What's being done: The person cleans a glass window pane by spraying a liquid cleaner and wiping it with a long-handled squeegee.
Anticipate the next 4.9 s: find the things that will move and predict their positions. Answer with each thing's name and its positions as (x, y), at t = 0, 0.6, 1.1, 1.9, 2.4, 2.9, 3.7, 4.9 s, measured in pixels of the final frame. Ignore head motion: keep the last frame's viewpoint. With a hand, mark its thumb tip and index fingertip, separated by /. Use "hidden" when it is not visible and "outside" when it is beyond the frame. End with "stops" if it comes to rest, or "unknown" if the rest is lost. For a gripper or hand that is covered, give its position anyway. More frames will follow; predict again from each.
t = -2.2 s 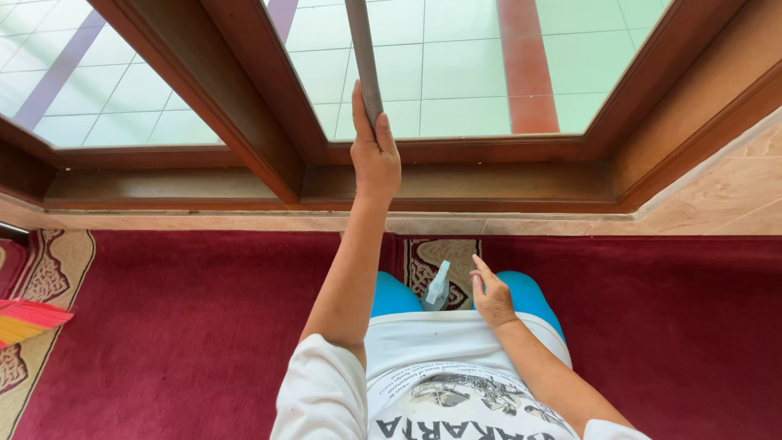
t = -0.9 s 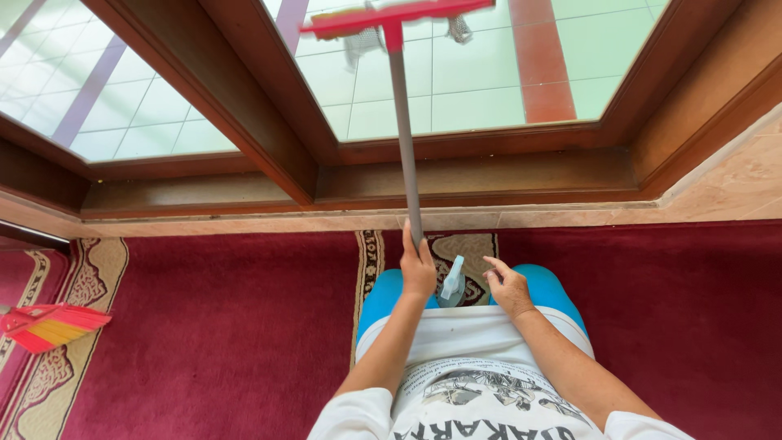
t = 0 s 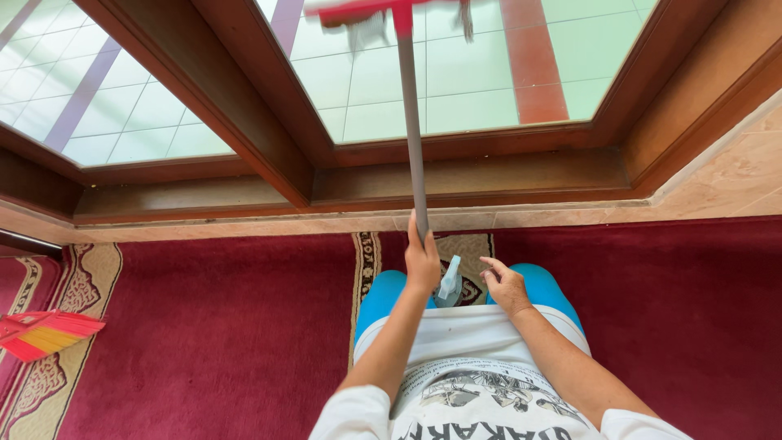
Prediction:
red squeegee with grey handle: (412, 116) (413, 58) (424, 38) (476, 94) (520, 51) (538, 42) (565, 42) (567, 27)
left hand: (431, 234)/(414, 210) (430, 181)/(414, 155) (435, 135)/(416, 108) (479, 223)/(475, 196) (406, 290)/(392, 272) (409, 294)/(400, 285) stops
right hand: (486, 271)/(482, 258) (489, 271)/(484, 258) (487, 269)/(482, 256) (459, 240)/(492, 200) (505, 173)/(523, 140) (513, 171)/(535, 135) (518, 168)/(552, 131) (519, 124)/(558, 79)

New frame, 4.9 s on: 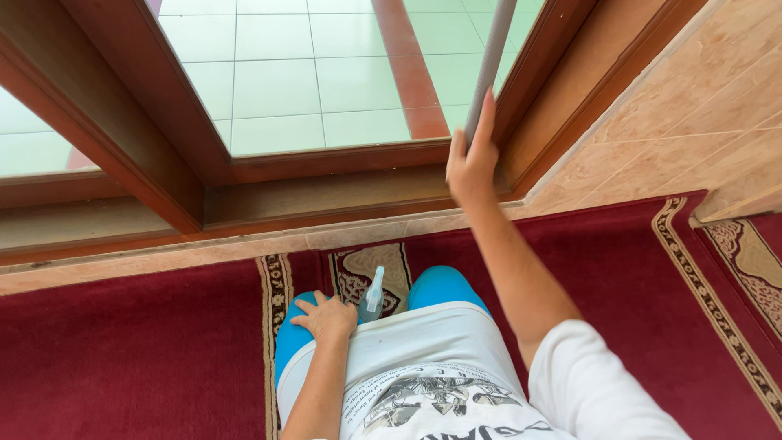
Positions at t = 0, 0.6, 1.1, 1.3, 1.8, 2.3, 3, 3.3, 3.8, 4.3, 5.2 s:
red squeegee with grey handle: (495, 49) (456, 49) (404, 132) (403, 81) (394, 89) (398, 42) (356, 142) (335, 86) (295, 133) (235, 63) (253, 64)
left hand: (349, 306)/(336, 301) (349, 307)/(336, 303) (346, 307)/(334, 304) (346, 308)/(334, 305) (347, 309)/(335, 304) (342, 298)/(328, 288) (376, 274)/(359, 249) (342, 198)/(317, 170) (325, 246)/(314, 231) (256, 120)/(248, 105) (281, 118)/(270, 105)
right hand: (457, 126)/(492, 88) (428, 134)/(455, 99) (401, 257)/(416, 230) (393, 215)/(411, 183) (384, 225)/(400, 197) (375, 139)/(400, 101) (382, 267)/(375, 241) (396, 286)/(393, 261) (393, 284)/(386, 271) stops

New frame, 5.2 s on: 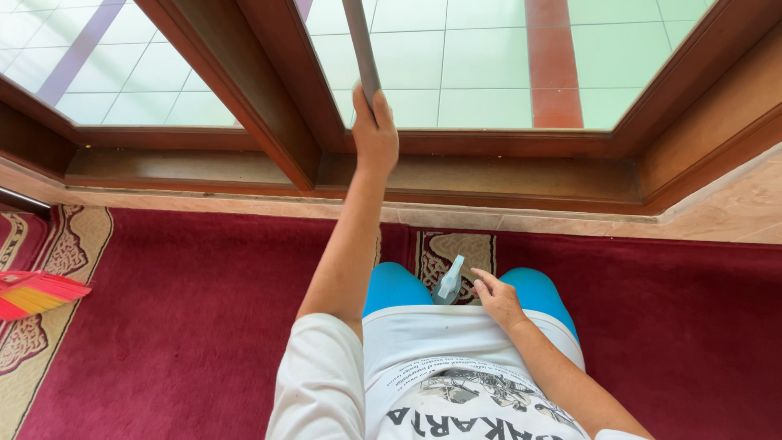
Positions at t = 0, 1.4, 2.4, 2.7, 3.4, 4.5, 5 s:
red squeegee with grey handle: (362, 43) (447, 99) (477, 118) (502, 79) (503, 104) (616, 202) (608, 201)
light blue spray bottle: (450, 284) (450, 284) (450, 284) (450, 284) (450, 284) (429, 215) (409, 182)
left hand: (380, 97)/(374, 84) (448, 218)/(438, 200) (471, 227)/(465, 202) (467, 231)/(453, 196) (440, 285)/(448, 249) (424, 210)/(405, 177) (413, 140)/(409, 139)
right hand: (476, 283)/(474, 270) (480, 287)/(474, 269) (476, 242)/(481, 213) (483, 134)/(503, 91) (487, 169)/(505, 138) (586, 263)/(620, 233) (572, 270)/(606, 241)

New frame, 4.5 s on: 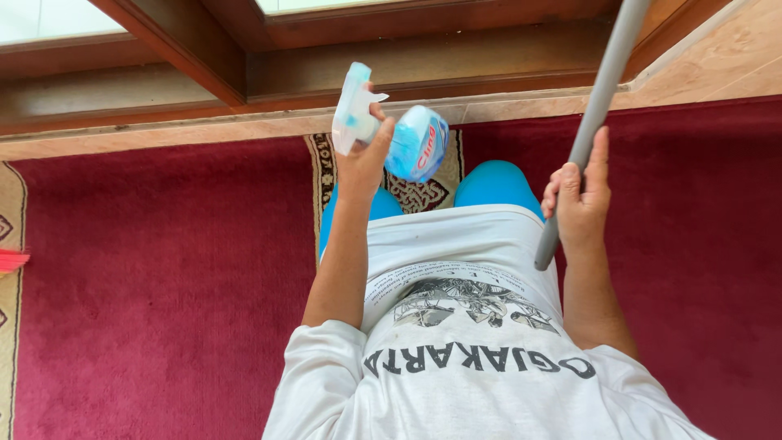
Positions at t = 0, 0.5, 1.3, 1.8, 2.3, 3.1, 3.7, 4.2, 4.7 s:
red squeegee with grey handle: (604, 92) (595, 92) (611, 97) (587, 77) (479, 16) outside (601, 1) (567, 33) outside
light blue spray bottle: (397, 132) (367, 95) (452, 60) (415, 71) (409, 175) (419, 174) stops
left hand: (391, 127)/(363, 87) (365, 38)/(360, 38) (475, 30)/(461, 11) (438, 58)/(420, 36) (427, 174)/(416, 150) (412, 195)/(405, 152) (412, 198)/(401, 156) (417, 186)/(416, 160) (416, 184)/(416, 159)
right hand: (569, 165)/(606, 127) (555, 175)/(591, 139) (554, 179)/(591, 144) (543, 180)/(576, 150) (475, 95)/(489, 58) (542, 72)/(565, 32) (583, 68)/(611, 34) (619, 103)/(604, 80) (487, 18)/(445, 7)

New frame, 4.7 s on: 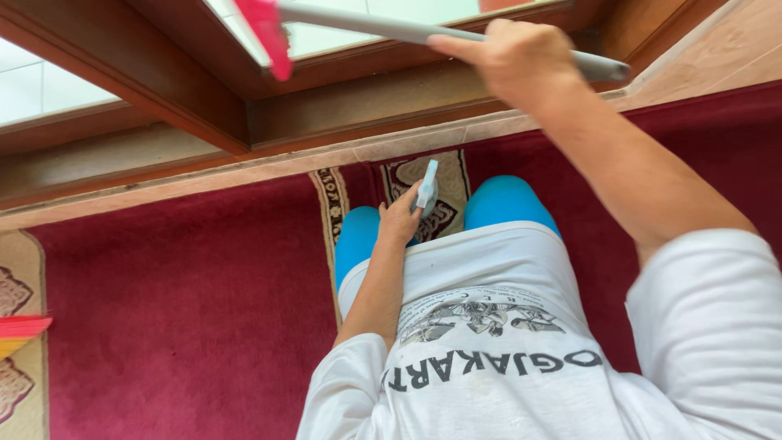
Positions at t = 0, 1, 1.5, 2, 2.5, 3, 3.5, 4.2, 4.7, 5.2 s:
red squeegee with grey handle: (415, 33) (419, 2) (630, 13) (498, 28) outside (534, 102) (544, 96) (405, 22) (399, 88) (388, 19)
left hand: (424, 203)/(422, 178) (423, 203)/(422, 180) (423, 203)/(423, 181) (422, 207)/(421, 183) (423, 206)/(424, 182) (425, 205)/(423, 180) (398, 194)/(393, 168) (428, 150)/(389, 115) (421, 218)/(396, 193) (414, 111)/(382, 80)
right hand: (480, 44)/(439, 37) (489, 9)/(452, 4) (686, 81)/(674, 50) (502, 112)/(516, 79) (512, 72)/(533, 31) (546, 183)/(556, 156) (535, 185)/(552, 150) (395, 78)/(410, 23) (491, 214)/(488, 193) (493, 195)/(489, 181)

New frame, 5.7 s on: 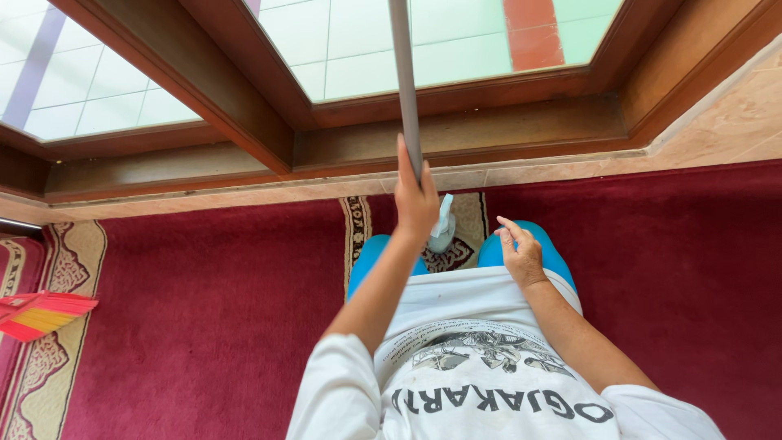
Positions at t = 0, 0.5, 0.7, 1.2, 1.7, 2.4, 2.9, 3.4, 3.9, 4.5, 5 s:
red squeegee with grey handle: (404, 67) (390, 86) (398, 116) (367, 58) (395, 76) (485, 128) (519, 30) (481, 102) (504, 57) (519, 18) (504, 107)
left hand: (426, 166)/(401, 137) (420, 210)/(396, 186) (419, 227)/(396, 204) (396, 139)/(367, 112) (418, 183)/(393, 154) (474, 246)/(472, 218) (449, 247)/(452, 218) (444, 248)/(451, 219) stops
right hand: (502, 230)/(499, 218) (503, 230)/(501, 219) (503, 230)/(501, 219) (505, 227)/(502, 216) (503, 229)/(500, 218) (475, 233)/(491, 200) (507, 85)/(526, 41) (486, 210)/(497, 179) (492, 141)/(512, 102) (504, 70)/(532, 22) (491, 209)/(509, 179)

